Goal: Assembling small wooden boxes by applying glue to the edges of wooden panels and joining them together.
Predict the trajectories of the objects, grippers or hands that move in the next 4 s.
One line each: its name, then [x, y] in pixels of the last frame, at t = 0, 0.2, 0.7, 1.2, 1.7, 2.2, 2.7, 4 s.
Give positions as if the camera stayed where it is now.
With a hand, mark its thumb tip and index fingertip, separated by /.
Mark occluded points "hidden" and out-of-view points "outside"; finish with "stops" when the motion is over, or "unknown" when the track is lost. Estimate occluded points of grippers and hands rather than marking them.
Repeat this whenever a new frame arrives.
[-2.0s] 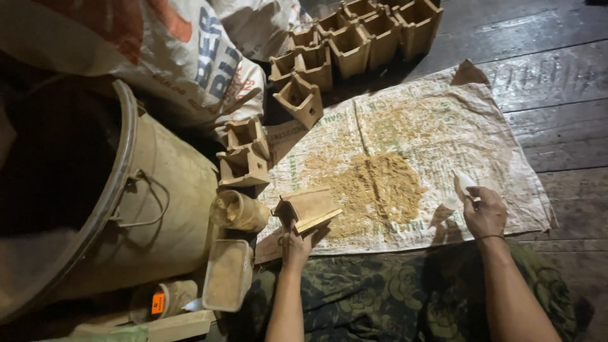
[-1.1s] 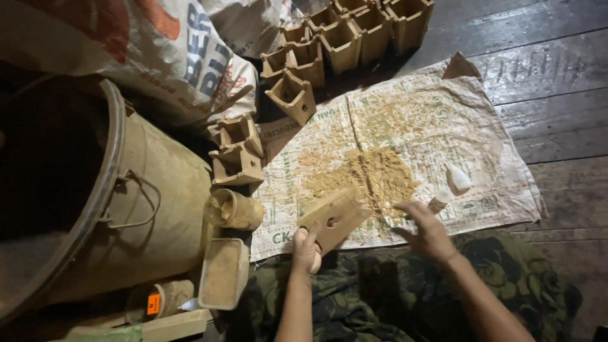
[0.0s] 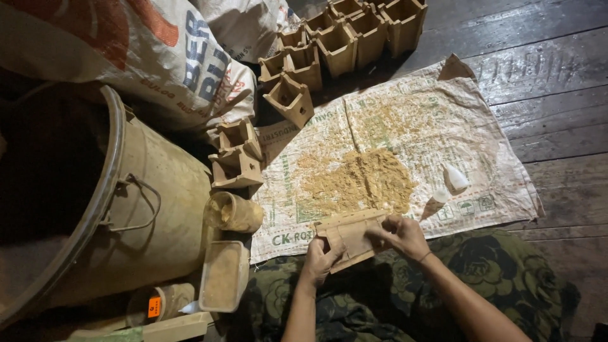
small open wooden box: [353, 238] [351, 236] [332, 232] [325, 218] [364, 231] [369, 229] [371, 227] [320, 212]
left hand: [347, 243]/[328, 255] [338, 241]/[323, 249] [318, 231]/[300, 244] [322, 221]/[317, 216] [354, 237]/[355, 231] [363, 236]/[360, 231] [363, 239]/[361, 224] [333, 218]/[324, 206]
right hand: [372, 229]/[388, 237] [388, 214]/[384, 216] [444, 237]/[441, 220] [397, 230]/[394, 219] [363, 239]/[362, 225] [368, 239]/[367, 236] [368, 240]/[368, 234] [508, 203]/[512, 190]

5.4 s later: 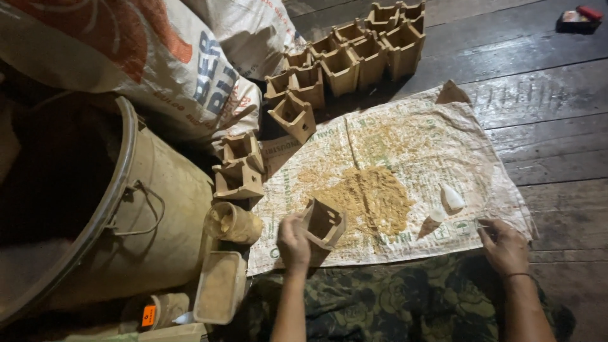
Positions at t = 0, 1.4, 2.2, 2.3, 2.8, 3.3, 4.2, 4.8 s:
small open wooden box: [323, 225] [332, 209] [326, 207] [328, 210] [340, 212] [344, 215] [344, 215] [339, 208]
left hand: [297, 219]/[303, 218] [342, 231]/[327, 186] [314, 204]/[309, 184] [316, 205]/[313, 185] [327, 206]/[326, 189] [331, 209]/[329, 193] [332, 211]/[328, 193] [322, 203]/[319, 186]
right hand: [480, 230]/[480, 222] [465, 229]/[462, 219] [395, 187]/[398, 187] [394, 189]/[396, 191] [370, 202]/[369, 197] [380, 207]/[368, 198] [379, 212]/[368, 202] [396, 203]/[393, 195]

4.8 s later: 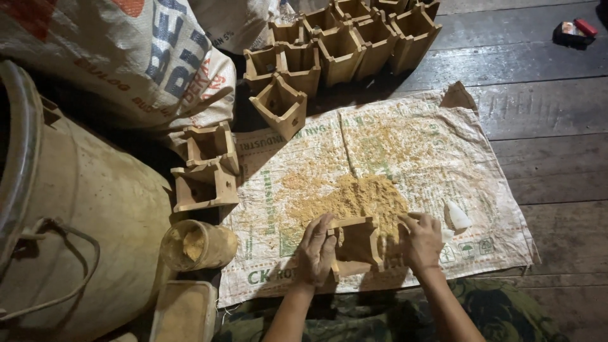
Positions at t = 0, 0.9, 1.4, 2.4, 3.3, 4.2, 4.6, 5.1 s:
small open wooden box: [355, 245] [361, 251] [357, 255] [353, 241] [346, 235] stops
left hand: [331, 236]/[329, 214] [346, 244]/[345, 224] [343, 252]/[346, 225] [331, 232]/[331, 217] [324, 228]/[321, 208] stops
right hand: [402, 225]/[398, 214] [363, 243]/[367, 231] [352, 243]/[352, 236] [403, 235]/[404, 230] [387, 252]/[390, 244] [387, 259]/[380, 250] [395, 257]/[378, 244] [407, 253]/[404, 240]

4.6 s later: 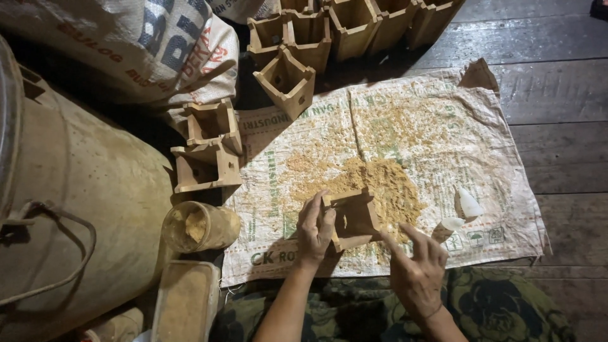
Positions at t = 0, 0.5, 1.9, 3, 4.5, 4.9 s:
small open wooden box: [352, 219] [353, 218] [363, 219] [361, 223] [360, 237] [368, 242]
left hand: [330, 212]/[328, 192] [330, 211]/[328, 191] [346, 218]/[339, 194] [341, 217]/[336, 195] [354, 227]/[347, 207] [357, 227]/[352, 211]
right hand: [401, 245]/[384, 231] [412, 239]/[410, 226] [354, 248]/[350, 247] [400, 238]/[401, 232] [351, 220]/[354, 218] [353, 219]/[353, 207]

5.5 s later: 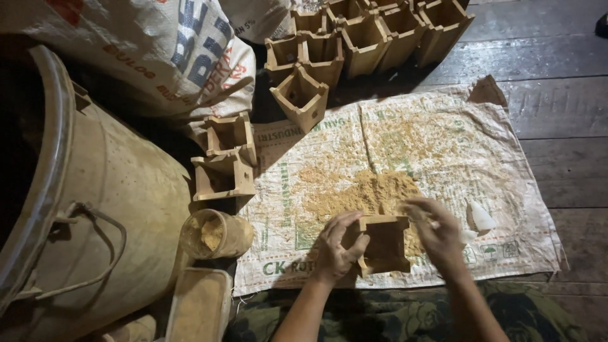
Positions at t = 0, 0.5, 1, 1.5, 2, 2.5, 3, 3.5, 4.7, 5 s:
small white glue bottle: [468, 236] [468, 236] [468, 238] [435, 230] [436, 227] [438, 236] [440, 241] [433, 240] [439, 238] [430, 233]
left hand: [365, 237]/[361, 217] [355, 231]/[351, 211] [359, 233]/[354, 213] [361, 235]/[354, 213] [368, 246]/[365, 226] [360, 239]/[358, 221] [365, 241]/[362, 222] stops
right hand: [411, 214]/[406, 206] [461, 254]/[480, 235] [460, 237]/[463, 231] [432, 239]/[441, 224] [419, 226]/[422, 223] [432, 248]/[429, 236] [437, 252]/[445, 231] [438, 248]/[440, 231] [445, 245]/[447, 229] [433, 239]/[441, 227]

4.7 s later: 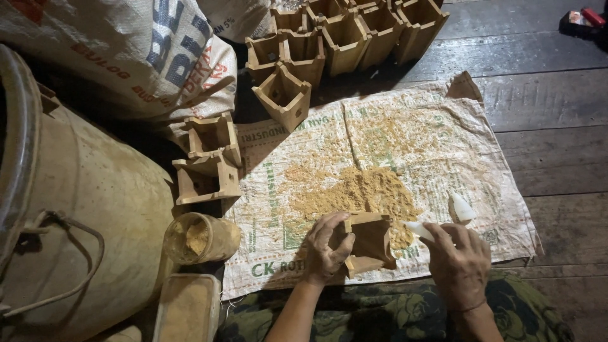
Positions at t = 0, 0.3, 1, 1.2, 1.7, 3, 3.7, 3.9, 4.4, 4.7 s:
small open wooden box: [369, 244] [370, 245] [361, 238] [361, 238] [361, 238] [355, 230] stops
small white glue bottle: [421, 230] [413, 225] [361, 227] [361, 226] [360, 226] [375, 250] [363, 260] stops
left hand: [351, 236]/[347, 217] [351, 236]/[348, 215] [345, 228]/[340, 209] [345, 228]/[340, 209] [347, 228]/[340, 209] [336, 223]/[332, 205] stops
right hand: [428, 237]/[428, 222] [415, 231]/[422, 219] [381, 227]/[369, 218] [379, 228]/[369, 217] [381, 228]/[367, 219] [377, 252]/[380, 239] [369, 262]/[372, 253] [369, 263]/[372, 253] [370, 263]/[373, 254] [371, 260]/[377, 249]

